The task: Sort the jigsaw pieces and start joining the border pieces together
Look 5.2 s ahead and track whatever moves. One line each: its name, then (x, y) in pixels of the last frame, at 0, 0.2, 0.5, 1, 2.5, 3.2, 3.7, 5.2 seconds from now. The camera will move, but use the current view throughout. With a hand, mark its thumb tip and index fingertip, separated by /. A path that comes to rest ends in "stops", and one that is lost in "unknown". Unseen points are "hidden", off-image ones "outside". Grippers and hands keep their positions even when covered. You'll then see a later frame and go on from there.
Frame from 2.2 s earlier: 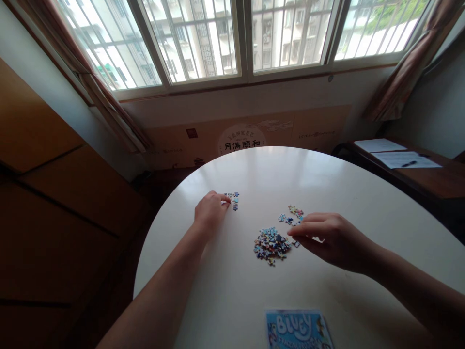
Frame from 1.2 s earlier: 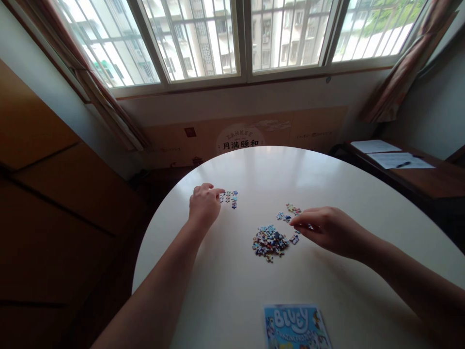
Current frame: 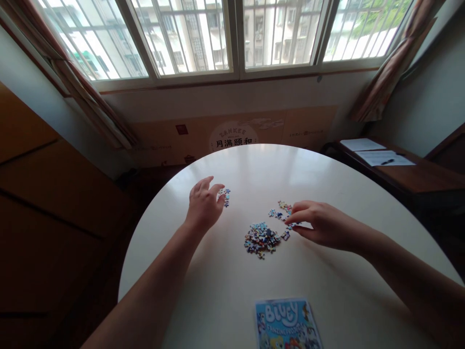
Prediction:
dark purple-blue jigsaw piece: (286, 236) (286, 236) (294, 247) (297, 252) (193, 207) (193, 210) (193, 208) (196, 206)
left hand: (222, 195)/(223, 187) (222, 194)/(224, 187) (205, 183)/(210, 181) (262, 222)/(269, 226) (191, 209)/(193, 208) (191, 215)/(190, 213) (189, 209)/(191, 204) (198, 192)/(193, 199)
right hand: (294, 229)/(285, 229) (292, 236)/(283, 237) (301, 245)/(298, 251) (303, 249)/(303, 256) (287, 227)/(281, 229) (286, 226)/(280, 228) (288, 222)/(281, 223) (282, 243)/(276, 240)

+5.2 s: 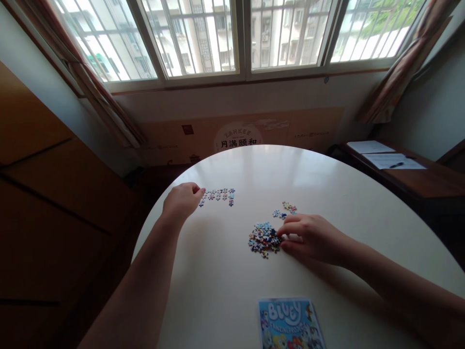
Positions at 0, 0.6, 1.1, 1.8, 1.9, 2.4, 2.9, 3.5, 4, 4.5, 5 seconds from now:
blue jigsaw piece: hidden hidden (278, 238) (282, 229) (281, 227) (246, 199) (211, 206) stops
left hand: (204, 190)/(199, 197) (204, 192)/(200, 199) (205, 190)/(201, 198) (239, 194)/(237, 200) (266, 215)/(264, 216) (245, 200)/(245, 201) (211, 206)/(213, 204) (196, 205)/(196, 206) (201, 205)/(195, 207) (206, 203)/(196, 206) (209, 205)/(199, 207)
right hand: (285, 243)/(279, 240) (291, 226)/(288, 225) (284, 242)/(279, 241) (284, 233)/(286, 235) (283, 231)/(285, 234) (285, 230)/(279, 228) (286, 234)/(280, 237) stops

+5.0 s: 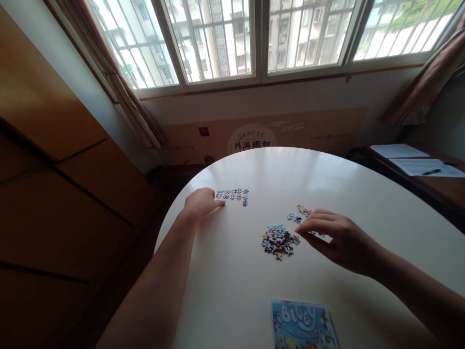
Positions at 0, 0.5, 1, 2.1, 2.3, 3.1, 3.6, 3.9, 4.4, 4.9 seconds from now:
blue-green jigsaw piece: hidden hidden (299, 244) (306, 252) (303, 240) (293, 214) (228, 198) (235, 208) (236, 207) (231, 204)
left hand: (224, 203)/(214, 204) (225, 203)/(214, 204) (220, 188)/(211, 195) (217, 181)/(209, 193) (227, 184)/(219, 195) (283, 215)/(285, 217) (223, 199)/(223, 202) (228, 210)/(231, 210) (231, 208)/(235, 209) (227, 202)/(229, 201)
right hand: (303, 235)/(298, 237) (303, 234)/(297, 237) (303, 246)/(301, 247) (313, 254)/(316, 264) (310, 239)/(306, 247) (305, 221)/(296, 219) (307, 219)/(298, 219) (310, 221)/(302, 221) (311, 225)/(302, 225) (311, 226)/(302, 227)

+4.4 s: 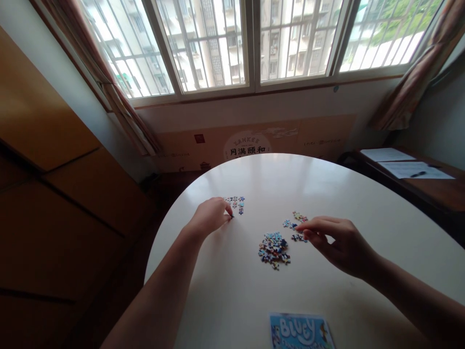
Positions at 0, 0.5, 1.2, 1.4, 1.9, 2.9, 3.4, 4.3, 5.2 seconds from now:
multicolored jigsaw piece: hidden hidden hidden hidden (285, 241) (286, 236) (290, 233) (233, 207) (236, 210)
left hand: (228, 217)/(232, 217) (223, 211)/(225, 210) (225, 213)/(227, 212) (224, 213)/(227, 212) (226, 208)/(227, 209) (230, 202)/(232, 201) (287, 236)/(287, 232) (228, 210)/(230, 212) (234, 212)/(236, 211)
right hand: (307, 233)/(298, 233) (307, 234)/(298, 235) (307, 235)/(298, 237) (307, 236)/(298, 237) (295, 246)/(286, 246) (290, 237)/(285, 237) (297, 236)/(293, 235) (301, 236)/(292, 236) (301, 238)/(292, 239)

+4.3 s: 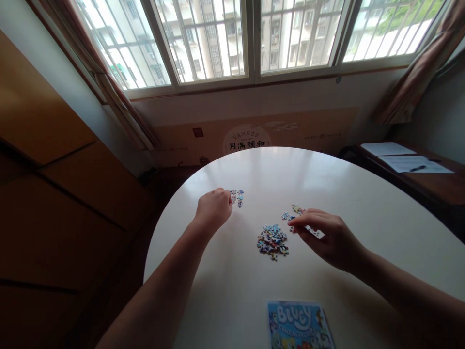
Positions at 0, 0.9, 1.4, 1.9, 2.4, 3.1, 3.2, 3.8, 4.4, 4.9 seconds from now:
dark multicolored jigsaw piece: hidden hidden hidden hidden hidden (285, 249) (285, 249) (289, 239) (213, 211) (209, 214)
left hand: (226, 203)/(228, 205) (232, 205)/(234, 205) (228, 198)/(230, 198) (222, 204)/(224, 203) (222, 205)/(224, 205) (237, 195)/(237, 197) (236, 194)/(236, 195) (285, 244)/(285, 243) (215, 212)/(209, 215) (211, 215)/(202, 219)
right hand: (298, 228)/(290, 228) (298, 230)/(290, 231) (299, 231)/(290, 231) (299, 231)/(289, 231) (297, 230)/(288, 231) (289, 251)/(289, 252) (289, 251)/(289, 252) (291, 242)/(293, 245) (292, 233)/(289, 235) (294, 233)/(290, 234)

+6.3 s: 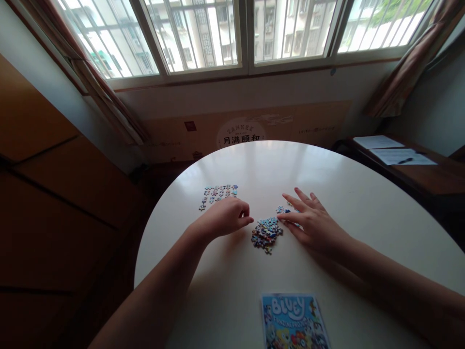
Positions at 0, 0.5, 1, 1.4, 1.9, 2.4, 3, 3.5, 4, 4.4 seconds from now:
small patterned jigsaw piece: (277, 219) (271, 217) (281, 217) (301, 207) hidden hidden hidden hidden hidden hidden
light blue jigsaw piece: hidden hidden hidden hidden hidden (268, 220) (265, 208) (270, 209) stops
small dark jigsaw piece: hidden hidden hidden hidden hidden hidden (282, 232) (282, 233) (290, 235) (227, 208)
left hand: (252, 221)/(245, 224) (250, 216)/(244, 221) (252, 216)/(246, 221) (255, 217)/(249, 220) (256, 217)/(262, 218) (260, 223)/(266, 222) (259, 210)/(262, 209) (252, 204)/(256, 206) (290, 240)/(286, 245) (225, 210)/(217, 222)
right hand: (287, 223)/(277, 219) (279, 222)/(270, 217) (284, 217)/(284, 218) (302, 206)/(303, 208) (288, 226)/(280, 223) (280, 235)/(272, 229) (286, 234)/(283, 231) (284, 234)/(283, 233) (294, 238)/(292, 242) (294, 220)/(286, 218)

